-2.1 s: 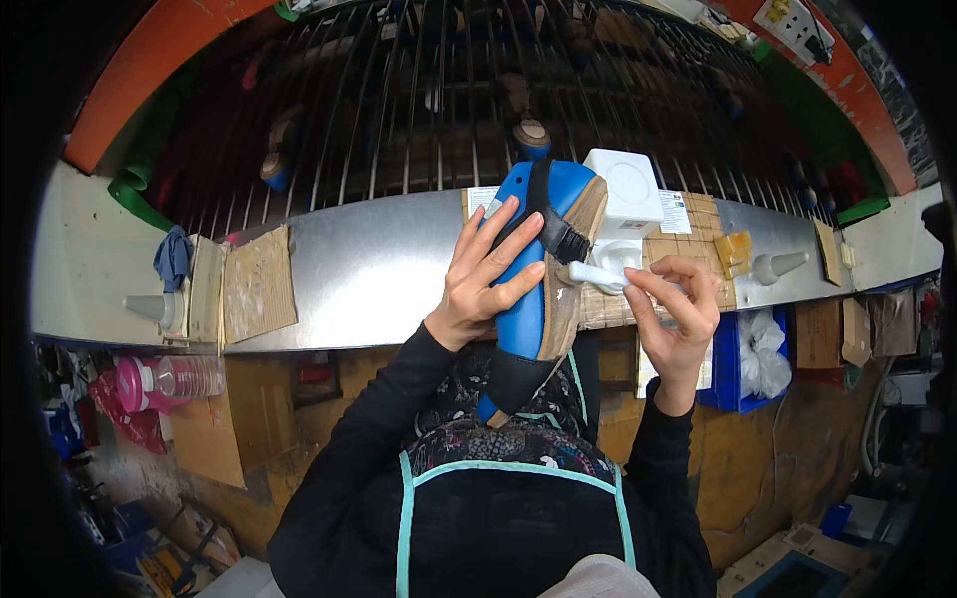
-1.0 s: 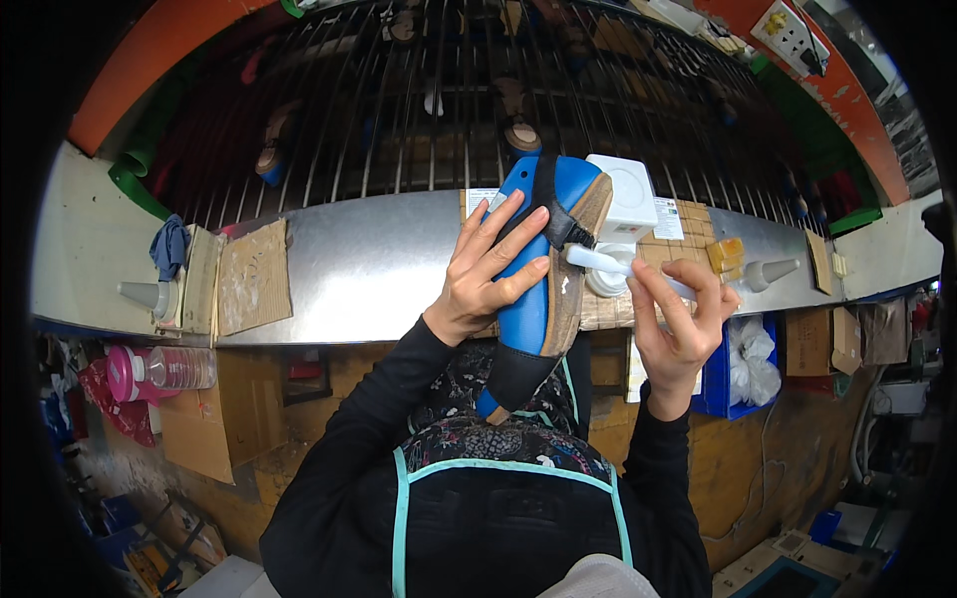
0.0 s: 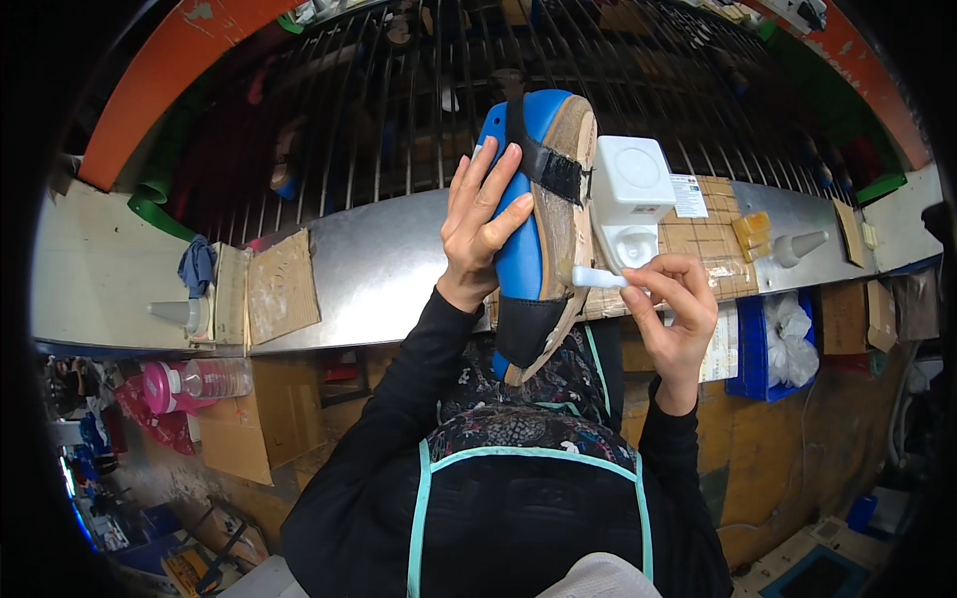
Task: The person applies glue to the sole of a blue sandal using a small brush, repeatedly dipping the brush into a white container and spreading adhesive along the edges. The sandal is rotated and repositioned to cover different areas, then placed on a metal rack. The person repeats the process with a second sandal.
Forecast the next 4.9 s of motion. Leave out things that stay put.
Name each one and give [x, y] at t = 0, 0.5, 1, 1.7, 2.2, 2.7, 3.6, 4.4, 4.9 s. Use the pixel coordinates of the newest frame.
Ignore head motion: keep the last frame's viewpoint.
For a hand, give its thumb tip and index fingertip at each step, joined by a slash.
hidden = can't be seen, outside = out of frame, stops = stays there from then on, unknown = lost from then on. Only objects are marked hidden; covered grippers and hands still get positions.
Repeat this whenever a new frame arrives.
blue sandal with black straps: [538, 233] [538, 218] [521, 221] [524, 221] [528, 209] [529, 202] [570, 211] [574, 254] [574, 290]
small white glue brush: [613, 280] [624, 258] [594, 304] [600, 280] [608, 295] [613, 272] [631, 240] [627, 238] [623, 264]
left hand: [548, 220]/[536, 198] [551, 203]/[524, 180] [538, 209]/[502, 179] [532, 206]/[510, 180] [528, 191]/[514, 157] [529, 190]/[514, 153] [547, 223]/[541, 170] [555, 340]/[587, 296] [551, 367]/[593, 329]
right hand: [620, 292]/[626, 269] [633, 265]/[639, 245] [600, 318]/[602, 301] [606, 291]/[613, 273] [613, 305]/[620, 288] [621, 287]/[627, 271] [632, 249]/[636, 231] [620, 250]/[625, 230] [621, 270]/[623, 252]

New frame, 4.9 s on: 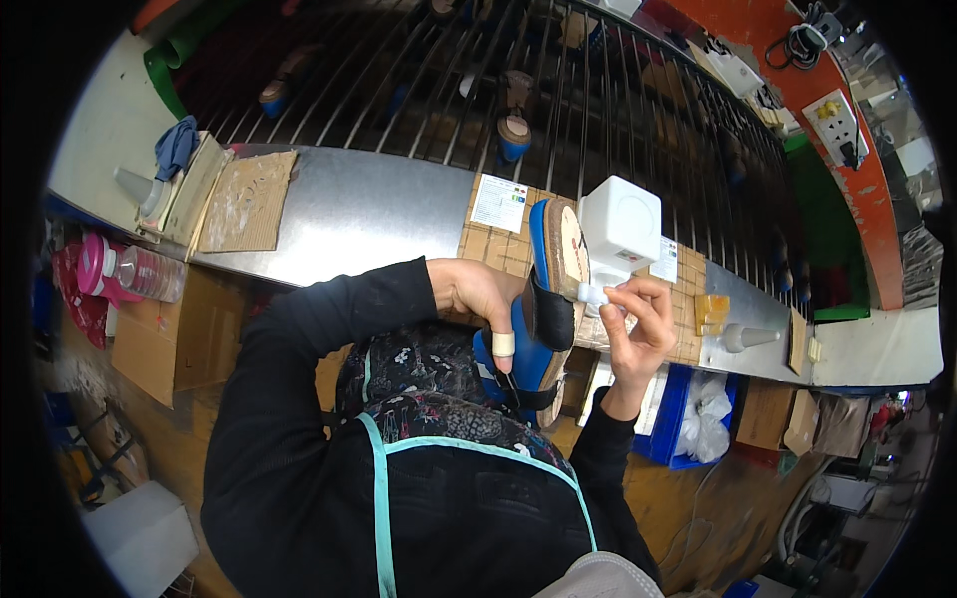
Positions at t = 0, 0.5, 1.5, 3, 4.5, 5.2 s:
blue sandal with black straps: [544, 306] [528, 317] [474, 275] [517, 284] [509, 278] [515, 259]
small white glue brush: [603, 298] [590, 314] [608, 322] [574, 270] [562, 280] [559, 309]
left hand: [502, 372]/[547, 349] [490, 369]/[542, 340] [439, 209]/[496, 243] [509, 264]/[517, 255] [504, 233]/[517, 258] [518, 207]/[528, 228]
right hand: [598, 302]/[607, 287] [593, 316]/[600, 302] [615, 324]/[606, 331] [579, 283]/[590, 267] [565, 295]/[581, 282] [558, 321]/[572, 307]

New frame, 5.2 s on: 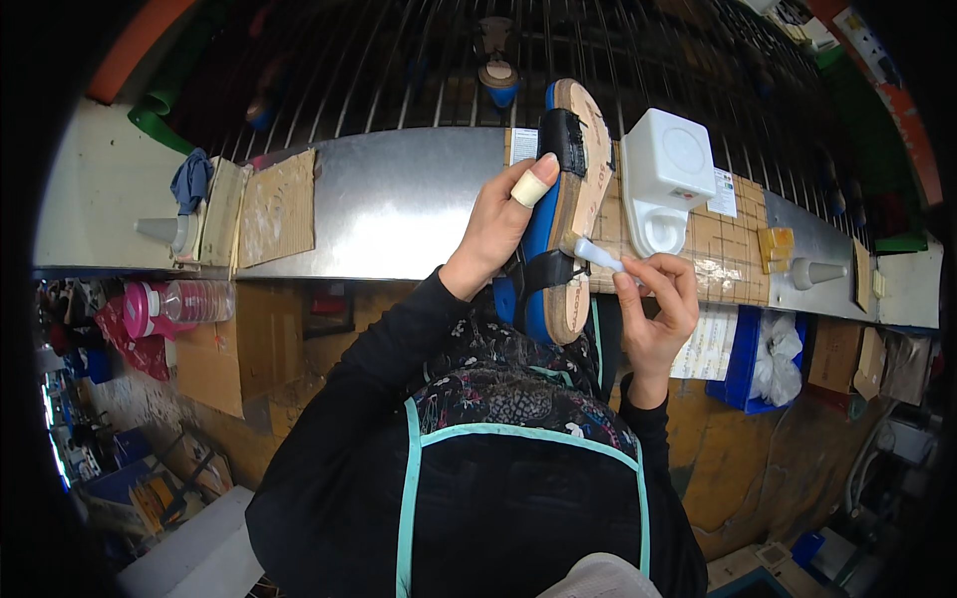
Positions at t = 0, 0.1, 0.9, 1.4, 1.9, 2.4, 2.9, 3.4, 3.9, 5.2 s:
blue sandal with black straps: [556, 214] [557, 209] [553, 220] [539, 213] [535, 206] [540, 201] [559, 220] [544, 267] [543, 332] [528, 188]
small white glue brush: [612, 262] [612, 263] [615, 259] [603, 287] [605, 295] [609, 283] [628, 281] [604, 269] [559, 287] [566, 308]
left hand: [546, 158]/[565, 177] [549, 153]/[567, 173] [536, 155]/[561, 172] [532, 166]/[539, 181] [526, 160]/[535, 173] [526, 143]/[540, 170] [558, 137]/[577, 163] [571, 244]/[611, 240] [553, 284]/[596, 353] [476, 137]/[540, 145]
right hand: [613, 275]/[625, 259] [615, 276]/[627, 260] [620, 273]/[623, 261] [613, 304]/[621, 290] [611, 307]/[622, 292] [614, 297]/[625, 280] [629, 291]/[641, 275] [610, 277]/[615, 255] [572, 292]/[568, 267] [573, 315]/[585, 299]

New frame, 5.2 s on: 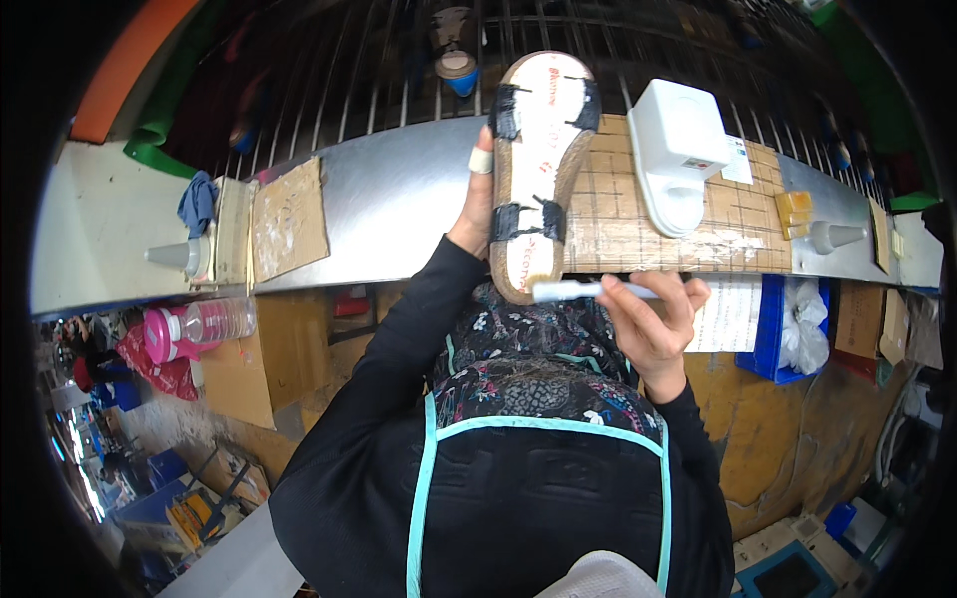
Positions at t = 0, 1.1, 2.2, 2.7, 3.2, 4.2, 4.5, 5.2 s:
blue sandal with black straps: [538, 172] [585, 215] [595, 126] [723, 67] [695, 60] [660, 59] stops
blue sandal with black straps: [831, 147] [831, 147] [831, 147] [831, 147] [831, 147] [831, 147] [821, 121] [844, 178]
small white glue brush: [589, 290] [675, 184] [738, 159] [787, 114] [742, 69] [849, 151] [838, 137] [918, 266]
left hand: [479, 126]/[546, 127] [552, 163]/[599, 176] [495, 104]/[557, 99] [496, 192]/[562, 208] [497, 199]/[543, 210] unknown
right hand: [596, 297]/[607, 279] [689, 198]/[692, 193] [653, 179]/[699, 167] [756, 84]/[772, 98] [697, 77]/[731, 72] [821, 149]/[838, 157] [815, 153]/[836, 151] [868, 234]/[894, 248]

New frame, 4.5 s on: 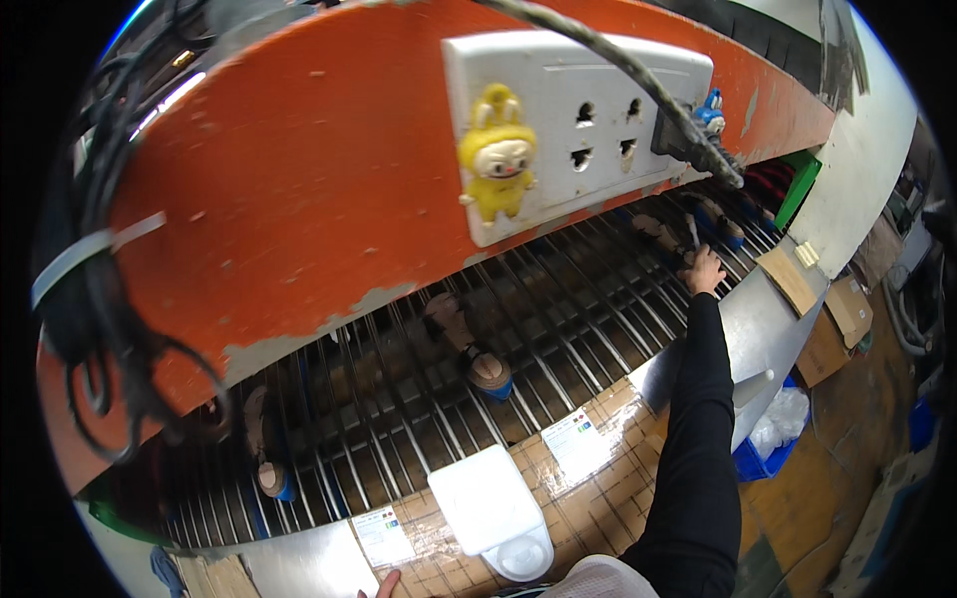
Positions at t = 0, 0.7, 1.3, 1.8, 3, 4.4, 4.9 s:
blue sandal with black straps: [668, 245] outside outside outside outside outside outside
small white glue brush: [694, 235] [836, 466] [576, 559] [555, 532] outside [443, 589] [447, 588]
right hand: [681, 275]/[700, 251] [735, 508]/[793, 463] [586, 571]/[592, 567] [568, 537]/[576, 535] outside [462, 597]/[456, 592] [467, 596]/[461, 590]

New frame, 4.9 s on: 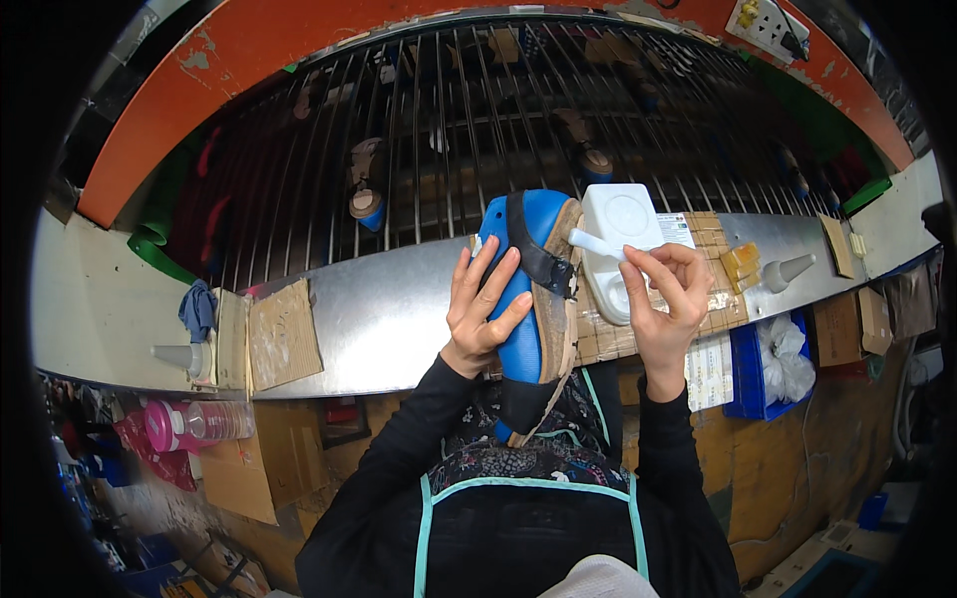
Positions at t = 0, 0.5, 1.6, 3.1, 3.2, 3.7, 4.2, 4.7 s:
blue sandal with black straps: [535, 311] [534, 312] [524, 300] [526, 307] [526, 307] [521, 287] [512, 282] [497, 280]
small white glue brush: [612, 251] [600, 274] [597, 318] [595, 294] [595, 296] [592, 308] [586, 329] [578, 292]
left hand: [533, 306]/[529, 295] [536, 304]/[529, 292] [536, 290]/[514, 274] [527, 292]/[521, 285] [527, 292]/[521, 284] [527, 273]/[514, 258] [522, 262]/[497, 243] [517, 263]/[463, 246]
right hand: [621, 269]/[628, 249] [613, 288]/[618, 269] [603, 324]/[604, 306] [611, 305]/[614, 287] [610, 307]/[613, 289] [602, 317]/[607, 298] [587, 340]/[594, 322] [588, 302]/[590, 282]

